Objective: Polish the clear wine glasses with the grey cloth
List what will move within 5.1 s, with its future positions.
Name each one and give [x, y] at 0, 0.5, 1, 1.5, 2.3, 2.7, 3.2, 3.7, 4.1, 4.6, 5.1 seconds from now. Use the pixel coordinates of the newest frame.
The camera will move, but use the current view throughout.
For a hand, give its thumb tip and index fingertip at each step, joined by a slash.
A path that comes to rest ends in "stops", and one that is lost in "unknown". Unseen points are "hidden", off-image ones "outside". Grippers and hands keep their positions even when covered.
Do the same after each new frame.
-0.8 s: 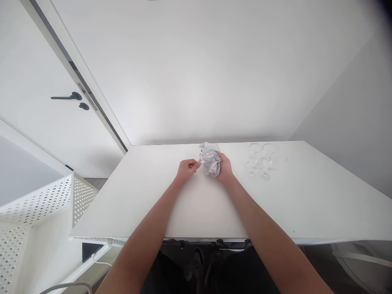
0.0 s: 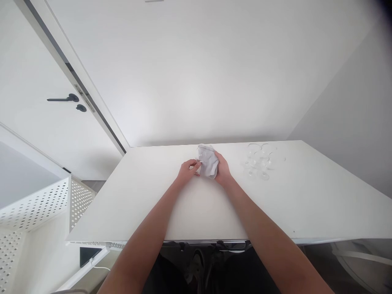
grey cloth: [208, 162] [211, 157] [209, 162] [211, 165] [198, 169] [203, 168] [200, 172] [201, 173] [199, 175] [198, 174] [196, 173]
clear wine glass: [205, 160] [207, 159] [206, 159] [208, 163] [196, 153] [203, 151] [195, 155] [195, 156] [192, 158] [190, 158] [187, 157]
left hand: [201, 163]/[200, 168] [201, 165]/[200, 164] [202, 166]/[199, 164] [204, 167]/[207, 176] [197, 161]/[197, 161] [200, 163]/[206, 160] [192, 156]/[196, 152] [189, 155]/[197, 153] [193, 157]/[198, 155] [191, 157]/[194, 153] [189, 156]/[192, 154]
right hand: [216, 151]/[208, 151] [220, 149]/[211, 150] [216, 150]/[211, 150] [216, 150]/[205, 154] [197, 166]/[195, 159] [201, 161]/[200, 158] [196, 164]/[195, 167] [196, 165]/[194, 168] [195, 166]/[194, 170] stops

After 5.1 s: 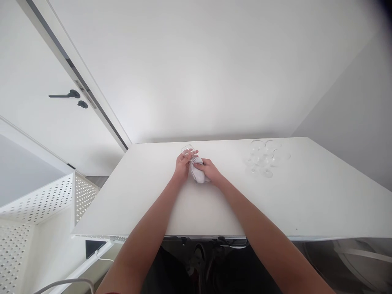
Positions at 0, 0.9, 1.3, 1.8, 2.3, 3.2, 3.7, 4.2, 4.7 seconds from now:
grey cloth: [198, 170] [205, 162] [208, 161] [207, 163] [208, 160] hidden hidden hidden [232, 178]
clear wine glass: [189, 154] [189, 155] [191, 155] [193, 157] [194, 157] [193, 154] [226, 152] [244, 153] [245, 153]
left hand: [191, 153]/[193, 151] [199, 162]/[191, 149] [200, 163]/[192, 149] [201, 166]/[196, 150] [202, 165]/[198, 151] [199, 158]/[190, 143] [191, 153]/[193, 149] [190, 153]/[196, 157] [197, 157]/[202, 161]
right hand: [194, 164]/[195, 167] [202, 156]/[202, 154] [205, 155]/[204, 153] [205, 156]/[204, 155] [205, 157]/[205, 157] [197, 178]/[192, 171] [212, 176]/[219, 167] [229, 177]/[233, 170] [228, 171]/[228, 163]

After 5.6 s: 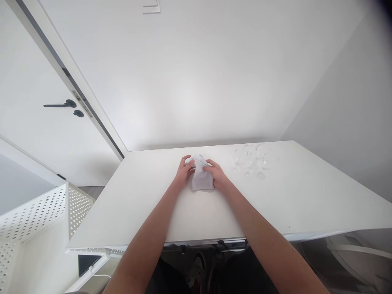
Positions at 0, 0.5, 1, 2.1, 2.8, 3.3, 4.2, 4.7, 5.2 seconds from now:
grey cloth: [202, 175] [203, 162] [200, 165] [201, 172] [202, 198] stops
clear wine glass: [239, 157] [239, 157] [239, 157] [239, 157] [239, 157] [239, 157] [239, 157] [239, 157] [225, 156]
clear wine glass: [249, 152] [249, 152] [249, 152] [249, 152] [249, 152] [249, 152] [249, 152] [244, 151] [232, 152]
clear wine glass: [251, 159] [251, 159] [251, 159] [251, 159] [251, 159] [251, 159] [251, 159] [248, 160] [235, 160]
left hand: [194, 161]/[192, 156] [192, 163]/[186, 152] [190, 160]/[191, 158] [197, 163]/[197, 166] [208, 187]/[211, 189] stops
right hand: [202, 166]/[203, 163] [214, 157]/[216, 152] [205, 162]/[216, 146] [206, 161]/[207, 165] [260, 150]/[259, 149] [255, 152]/[252, 149] [244, 153]/[238, 147] [253, 159]/[244, 158] [239, 159]/[234, 159]

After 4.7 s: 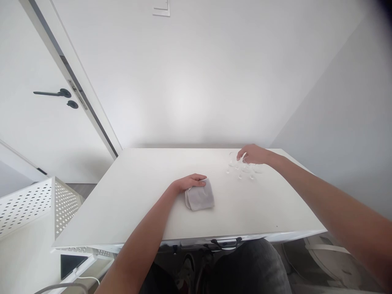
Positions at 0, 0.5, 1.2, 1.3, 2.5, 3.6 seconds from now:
grey cloth: [200, 196] [200, 198] [197, 207] [197, 207] [197, 204] [195, 209]
clear wine glass: [233, 159] [222, 159] [144, 161] stops
clear wine glass: [240, 155] [229, 155] [152, 157] [152, 157] [154, 154] [154, 154]
clear wine glass: [243, 163] [232, 163] [158, 163] [157, 163] [158, 160] [158, 160]
clear wine glass: [255, 157] [255, 157] [255, 157] [255, 157] [255, 157] [190, 154]
clear wine glass: [259, 164] [259, 164] [259, 164] [259, 164] [259, 164] [186, 160]
left hand: [207, 185]/[210, 187] [207, 188]/[210, 189] [205, 196]/[209, 193] [205, 196]/[208, 192] [206, 193]/[208, 196] [205, 200]/[207, 203]
right hand: [248, 162]/[239, 161] [235, 162]/[230, 162] [159, 160]/[153, 162] [157, 161]/[151, 162] [264, 161]/[254, 155] [190, 157]/[185, 155]

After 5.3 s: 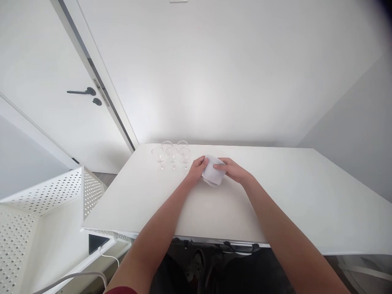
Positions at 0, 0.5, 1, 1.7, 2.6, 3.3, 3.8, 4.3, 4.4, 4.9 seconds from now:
grey cloth: [213, 171] [198, 172] [222, 168] [234, 154] [222, 166] [225, 161] [224, 159] [225, 160] [223, 160] [226, 158]
clear wine glass: [186, 154] [185, 155] [209, 152] [213, 154] [218, 167] [220, 161] [218, 159] [218, 160] [216, 160] [221, 159]
right hand: [215, 166]/[214, 166] [198, 165]/[188, 156] [218, 156]/[218, 157] [240, 148]/[239, 152] [222, 161]/[216, 159] [231, 151]/[227, 152] [222, 160]/[223, 149] [220, 166]/[222, 152] [222, 167]/[221, 154] [233, 153]/[229, 152]

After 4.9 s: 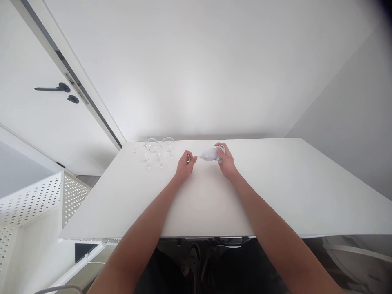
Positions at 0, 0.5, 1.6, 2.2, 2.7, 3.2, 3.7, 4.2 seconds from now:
grey cloth: [213, 154] [215, 154] [219, 152] [219, 152] [219, 155] [223, 146] [210, 153] [211, 154]
left hand: [197, 156]/[192, 160] [199, 157]/[194, 157] [200, 157]/[196, 164] [205, 166]/[205, 169] [207, 169]/[205, 175] [203, 160]/[201, 168] [206, 164]/[204, 172] [205, 163]/[205, 171]
right hand: [219, 148]/[216, 147] [222, 146]/[218, 147] [225, 146]/[223, 145] [225, 146]/[223, 144] [224, 148]/[221, 146] [228, 146]/[229, 143] [219, 146]/[213, 148] [223, 144]/[216, 147]

